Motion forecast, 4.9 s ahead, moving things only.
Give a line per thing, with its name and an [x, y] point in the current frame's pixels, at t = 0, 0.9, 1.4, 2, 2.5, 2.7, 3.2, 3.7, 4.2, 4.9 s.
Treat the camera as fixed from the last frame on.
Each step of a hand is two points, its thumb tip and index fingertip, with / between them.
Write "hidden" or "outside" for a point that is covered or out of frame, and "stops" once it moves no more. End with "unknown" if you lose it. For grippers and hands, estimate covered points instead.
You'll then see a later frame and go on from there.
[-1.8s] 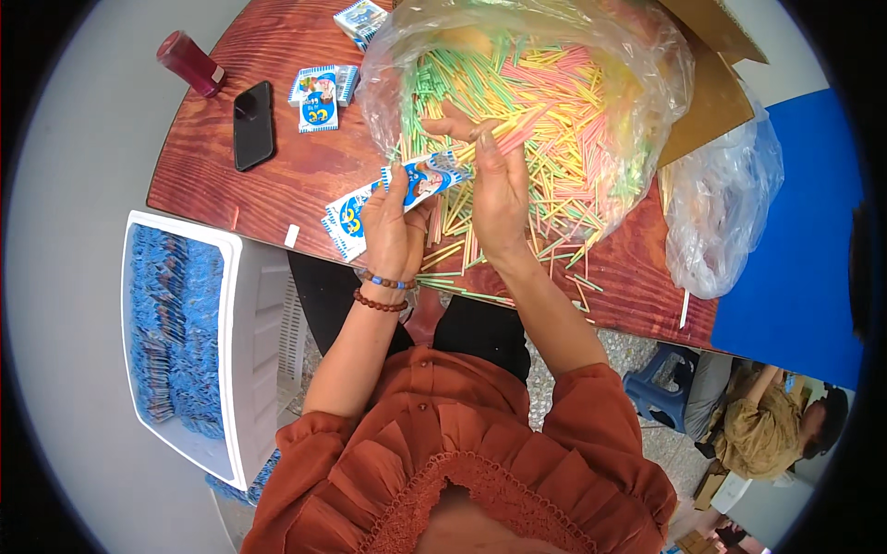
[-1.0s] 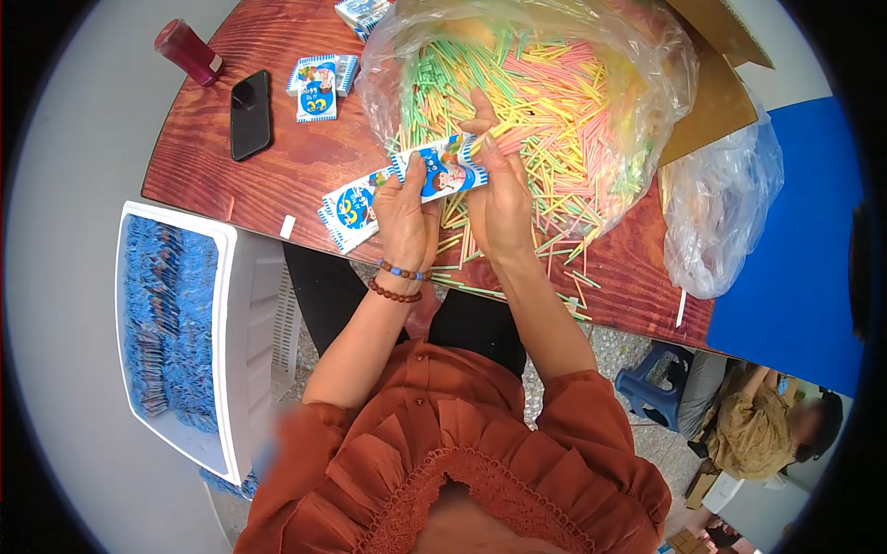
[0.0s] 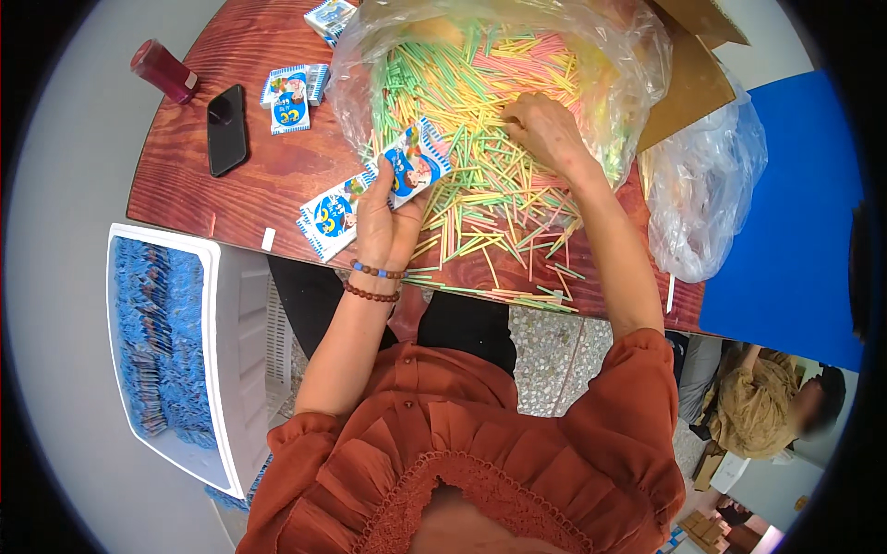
blue and white candy packet: [413, 162] [399, 161] [359, 161] [305, 150] [287, 159] [285, 151] [282, 155] [299, 123] [290, 111] [290, 111]
blue and white candy packet: [337, 213] [337, 213] [337, 213] [337, 213] [337, 213] [337, 213] [337, 213] [337, 213] [354, 203] [333, 189]
few yellow candy straws: [507, 122] [431, 123] [367, 118] [322, 130] hidden hidden hidden hidden hidden hidden
left hand: [379, 159]/[395, 146] [363, 162]/[379, 149] [324, 164]/[351, 144] [277, 169]/[300, 137] [271, 177]/[286, 148] [264, 177]/[281, 146] [259, 178]/[279, 146] [245, 200]/[237, 187] [328, 197]/[307, 196] [307, 187]/[296, 185]
right hand: [513, 119]/[513, 117] [424, 137]/[422, 136] [377, 140]/[373, 135] [317, 148]/[320, 139] [287, 147]/[288, 136] [268, 119]/[265, 106] [281, 131]/[285, 127] [292, 107]/[295, 97] [316, 111]/[312, 93] [340, 166]/[347, 156]

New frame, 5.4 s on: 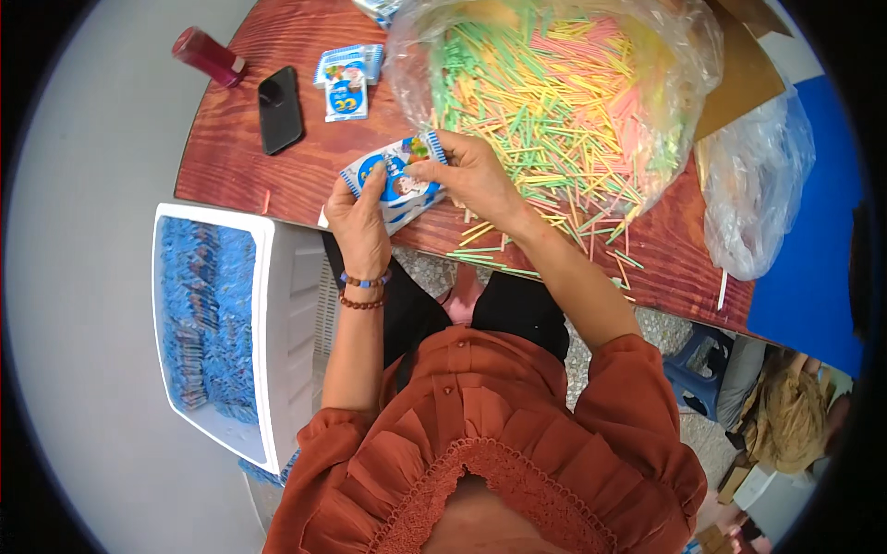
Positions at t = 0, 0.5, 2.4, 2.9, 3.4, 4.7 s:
blue and white candy packet: [395, 170] [434, 191] [388, 195] [392, 190] [399, 182] [474, 133]
bunch of pastel candy straws: hidden hidden hidden hidden [521, 79] [575, 85]
left hand: [377, 169]/[376, 163] [392, 180]/[408, 177] [352, 189]/[382, 188] [361, 186]/[389, 181] [370, 177]/[398, 176] [444, 123]/[469, 132]
right hand: [412, 165]/[410, 165] [467, 181]/[465, 185] [508, 147]/[510, 118] [504, 114]/[511, 102] [524, 80]/[517, 78] [587, 68]/[563, 65]

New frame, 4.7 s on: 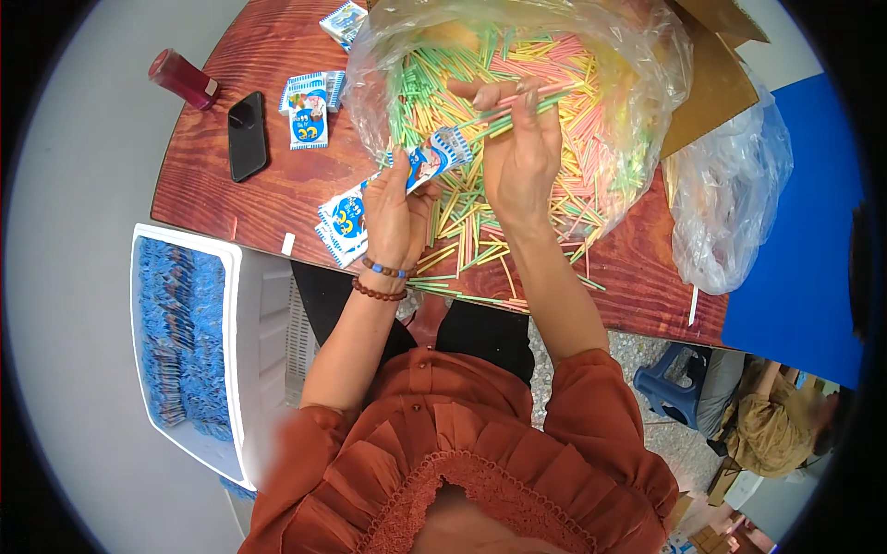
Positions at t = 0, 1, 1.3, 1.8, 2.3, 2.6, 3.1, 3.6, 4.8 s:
blue and white candy packet: [424, 162] [409, 143] [363, 141] [319, 122] [299, 138] stops
blue and white candy packet: [351, 215] [351, 215] [351, 215] [351, 215] [307, 205] [291, 211] [322, 213] [372, 216] [364, 210]
left hand: [396, 151]/[421, 160] [378, 146]/[403, 131] [338, 153]/[355, 137] [314, 194]/[297, 185] [340, 204]/[329, 205] [321, 197]/[317, 182] [344, 195]/[348, 192] [345, 196]/[370, 197] [342, 201]/[369, 203]
right hand: [531, 92]/[507, 90] [452, 116]/[438, 98] [368, 144]/[364, 133] [319, 101]/[327, 93] [368, 169]/[370, 152] [362, 171]/[362, 163] [376, 186]/[381, 190] [424, 209]/[421, 180] [498, 166]/[484, 159]

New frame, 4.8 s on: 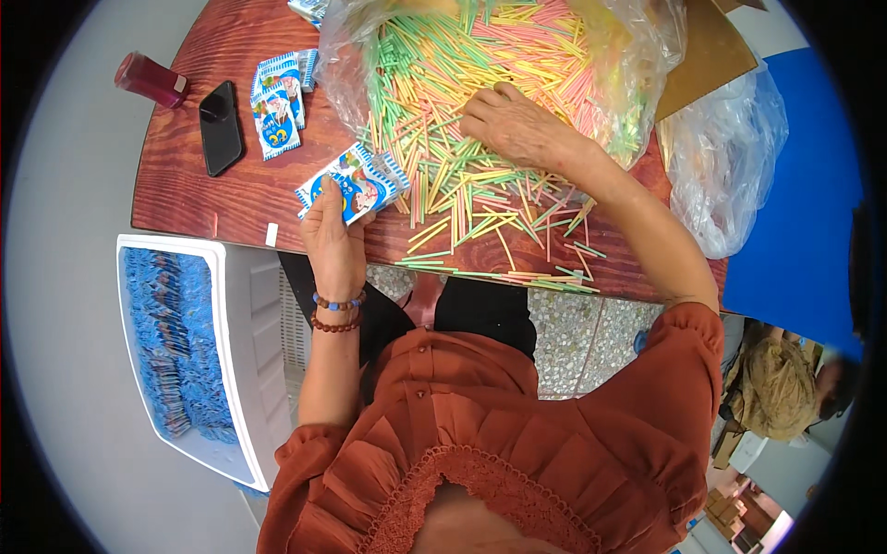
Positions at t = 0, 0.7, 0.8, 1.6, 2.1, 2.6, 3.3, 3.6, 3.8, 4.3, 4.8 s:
blue and white candy packet: [346, 190] [375, 169] [378, 167] [365, 168] [381, 157] [400, 144] [356, 125] [322, 138] [294, 145] [281, 122] [267, 132]
blue and white candy packet: [383, 172] [383, 172] [383, 172] [383, 172] [383, 172] [383, 172] [383, 172] [383, 172] [383, 172] [341, 187] [336, 174]
bunch of green and yellow candy straws: hidden [512, 58] [508, 58] [427, 103] [414, 101] hidden hidden hidden hidden hidden hidden
left hand: [324, 183]/[354, 182] [350, 163]/[378, 164] [352, 158]/[381, 158] [339, 158]/[368, 163] [345, 157]/[373, 154] [359, 147]/[385, 144] [324, 138]/[347, 116] [301, 150]/[317, 135] [276, 161]/[285, 149] [328, 193]/[298, 189] [313, 184]/[306, 181]
right hand: [487, 134]/[472, 129] [514, 47]/[494, 55] [511, 51]/[484, 59] [409, 112]/[381, 105] [423, 88]/[379, 95] [430, 88]/[388, 75] [378, 126]/[375, 74] [328, 127]/[324, 104] [301, 132]/[302, 112] [287, 92]/[281, 63] [357, 142]/[357, 126]

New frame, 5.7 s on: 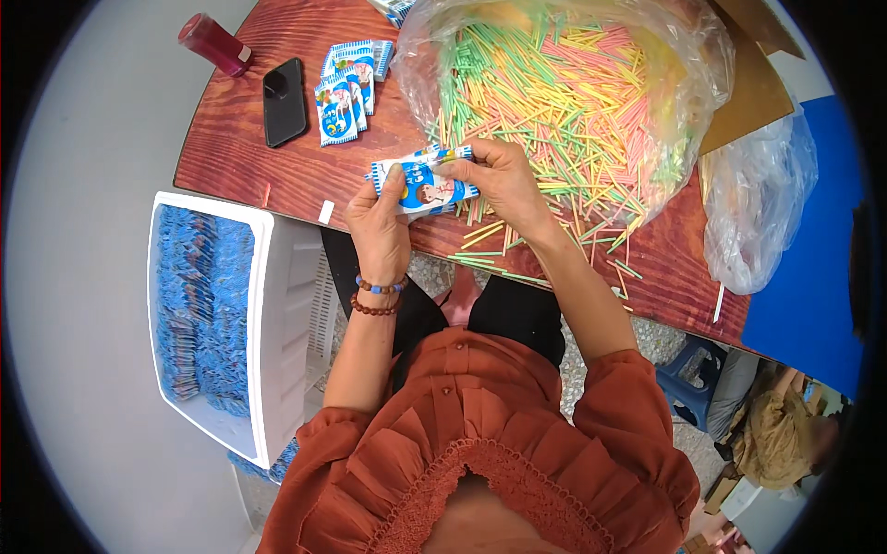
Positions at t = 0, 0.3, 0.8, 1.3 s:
right hand: [442, 169]/[441, 172] [468, 158]/[462, 147] [490, 187]/[480, 177] [560, 163]/[578, 141]

